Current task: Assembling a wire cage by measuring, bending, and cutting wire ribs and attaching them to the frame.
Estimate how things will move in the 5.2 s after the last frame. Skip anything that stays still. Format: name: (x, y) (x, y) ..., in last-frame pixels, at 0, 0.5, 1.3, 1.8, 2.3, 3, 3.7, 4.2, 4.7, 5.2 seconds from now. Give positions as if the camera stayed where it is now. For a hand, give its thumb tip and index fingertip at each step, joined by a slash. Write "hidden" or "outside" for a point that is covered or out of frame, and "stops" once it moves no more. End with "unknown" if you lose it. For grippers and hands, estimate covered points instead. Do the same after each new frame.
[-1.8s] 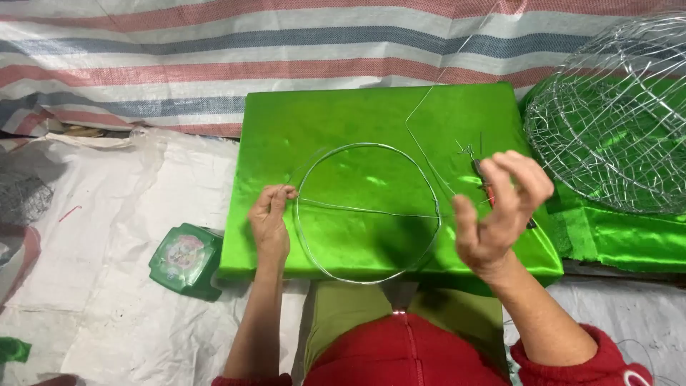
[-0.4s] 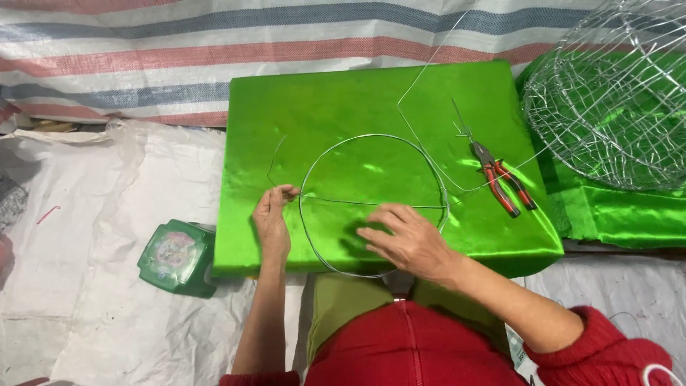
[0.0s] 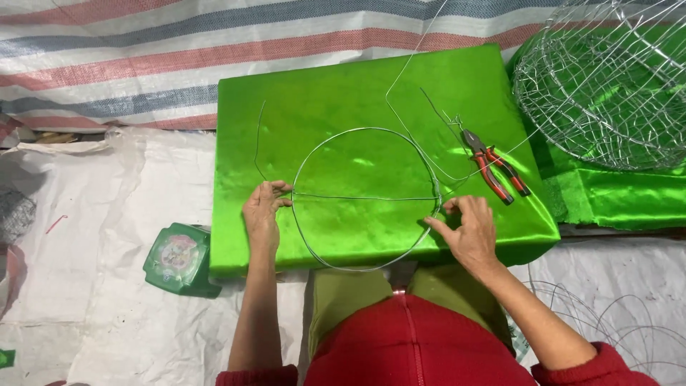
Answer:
wire hoop with cross wire: (367, 198) (364, 200) (369, 195) (368, 197) (364, 196) (288, 177) (408, 134) (416, 137) (410, 140) (395, 145)
long bent wire rib: (415, 143) (415, 143) (415, 143) (415, 143) (413, 141) (412, 144) (425, 147) (429, 148) (430, 142) (435, 139)
left hand: (265, 182)/(282, 182) (270, 170)/(283, 182) (267, 194)/(272, 180) (298, 212)/(267, 195) (292, 204)/(292, 196) (204, 205)/(209, 197) (331, 147)/(337, 144) (343, 154)/(344, 151) (346, 171)/(344, 166) (344, 187)/(324, 132)
right hand: (429, 221)/(449, 210) (430, 213)/(436, 199) (440, 202)/(452, 184) (497, 175)/(500, 167) (484, 160)/(480, 162) (455, 180)/(454, 183) (459, 202)/(455, 204) (460, 201)/(461, 202) (461, 196)/(455, 197) (457, 190)/(451, 196)

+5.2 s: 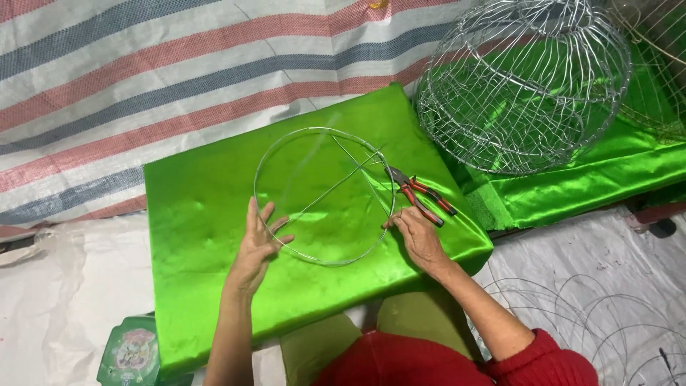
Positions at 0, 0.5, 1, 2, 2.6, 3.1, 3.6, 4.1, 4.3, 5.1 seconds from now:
wire hoop with cross wire: (325, 194) (324, 208) (297, 238) (304, 233) stops
left hand: (284, 246)/(254, 197) (259, 230)/(253, 220) (224, 243)/(229, 234) (233, 237)/(232, 231) stops
right hand: (395, 220)/(391, 226) (395, 219)/(392, 228) (403, 217)/(397, 229) (417, 208)/(405, 222) stops

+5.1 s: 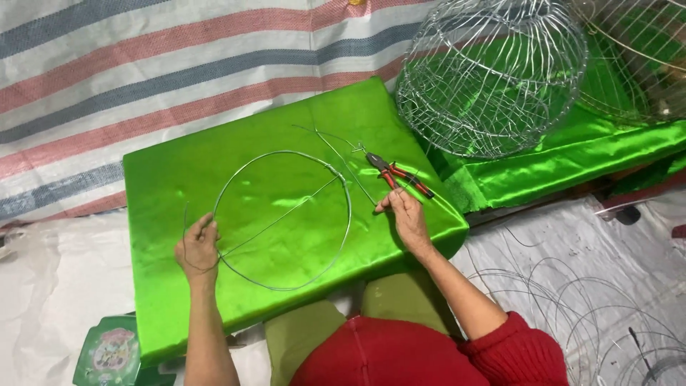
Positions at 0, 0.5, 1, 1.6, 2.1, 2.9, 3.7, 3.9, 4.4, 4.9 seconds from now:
wire hoop with cross wire: (282, 219) (282, 219) (280, 218) (279, 218) (278, 218) (279, 217) (293, 207) (299, 203) (307, 211) (314, 210)
long bent wire rib: (348, 168) (348, 167) (348, 168) (349, 168) (348, 168) (347, 168) (341, 168) (328, 177) (332, 181) (339, 176)
left hand: (215, 223)/(213, 217) (213, 223)/(211, 217) (213, 222)/(212, 216) (212, 221)/(211, 216) (212, 221)/(210, 217) (211, 223)/(209, 217) (216, 225)/(220, 219) (219, 222)/(226, 216) (236, 226)/(238, 223) (244, 232)/(247, 230)
right hand: (392, 192)/(382, 205) (392, 192)/(382, 206) (392, 191)/(382, 206) (390, 192)/(381, 207) (389, 193)/(379, 207) (389, 193)/(379, 206) (387, 195)/(381, 209) (377, 204)/(374, 218) (379, 202)/(372, 199) (387, 199)/(379, 200)

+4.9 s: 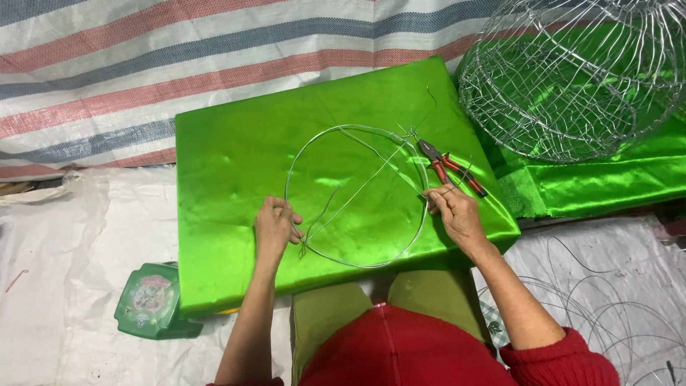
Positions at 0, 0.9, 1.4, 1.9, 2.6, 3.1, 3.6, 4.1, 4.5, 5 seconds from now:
wire hoop with cross wire: (357, 194) (359, 189) (357, 203) (356, 198) (360, 204) stops
long bent wire rib: (386, 162) (387, 157) (357, 155) (363, 156) (362, 159) (363, 164) stops
left hand: (285, 207)/(288, 205) (314, 148)/(313, 140) (285, 188)/(287, 188) (305, 140)/(304, 135) (305, 157)/(306, 156) (309, 159)/(308, 161) stops
right hand: (434, 192)/(425, 192) (437, 191)/(428, 194) (423, 163)/(415, 167) (422, 164)/(416, 168) (418, 171)/(419, 164) (421, 176)/(420, 170) (419, 172)/(418, 169) (423, 174)/(419, 172) (427, 170)/(421, 172) (427, 171)/(430, 180)

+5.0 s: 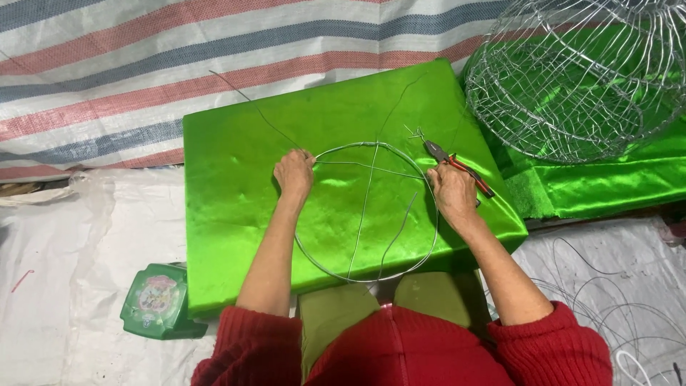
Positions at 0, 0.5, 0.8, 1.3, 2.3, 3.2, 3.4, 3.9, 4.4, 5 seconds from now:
long bent wire rib: (370, 166) (368, 166) (368, 166) (368, 167) (366, 168) (353, 164) stops
left hand: (314, 161)/(312, 165) (312, 158)/(311, 161) (311, 159)/(310, 159) (311, 161)/(310, 161) (310, 161)/(309, 159) (300, 162)/(297, 156) stops
right hand: (432, 173)/(435, 182) (426, 183)/(426, 182) (426, 182)/(425, 182) (426, 183)/(426, 184) (425, 180)/(426, 184) (409, 174)/(417, 178) stops

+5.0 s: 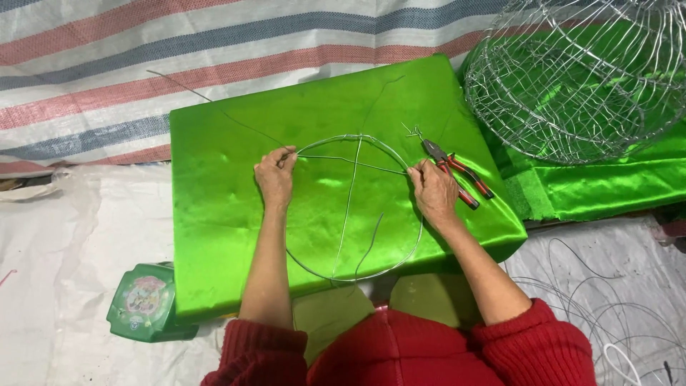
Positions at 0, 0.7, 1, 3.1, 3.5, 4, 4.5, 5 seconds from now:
wire hoop with cross wire: (353, 207) (352, 209) (352, 209) (308, 195) stops
long bent wire rib: (352, 161) (352, 161) (352, 160) (467, 207) (449, 260) (443, 247) (429, 257) (468, 254)
long curved wire: hidden hidden hidden outside outside outside outside (521, 108)
left hand: (294, 158)/(293, 152) (294, 159)/(293, 152) (292, 158)/(292, 151) (332, 329)/(222, 239) (304, 197)/(323, 185) (339, 195)/(352, 194) (403, 207)/(418, 204) (420, 184)/(433, 185)
right hand: (412, 172)/(419, 175) (411, 172)/(419, 174) (411, 171)/(419, 174) (671, 205)/(637, 227) outside outside (523, 289)/(524, 281) (418, 305)/(417, 299)

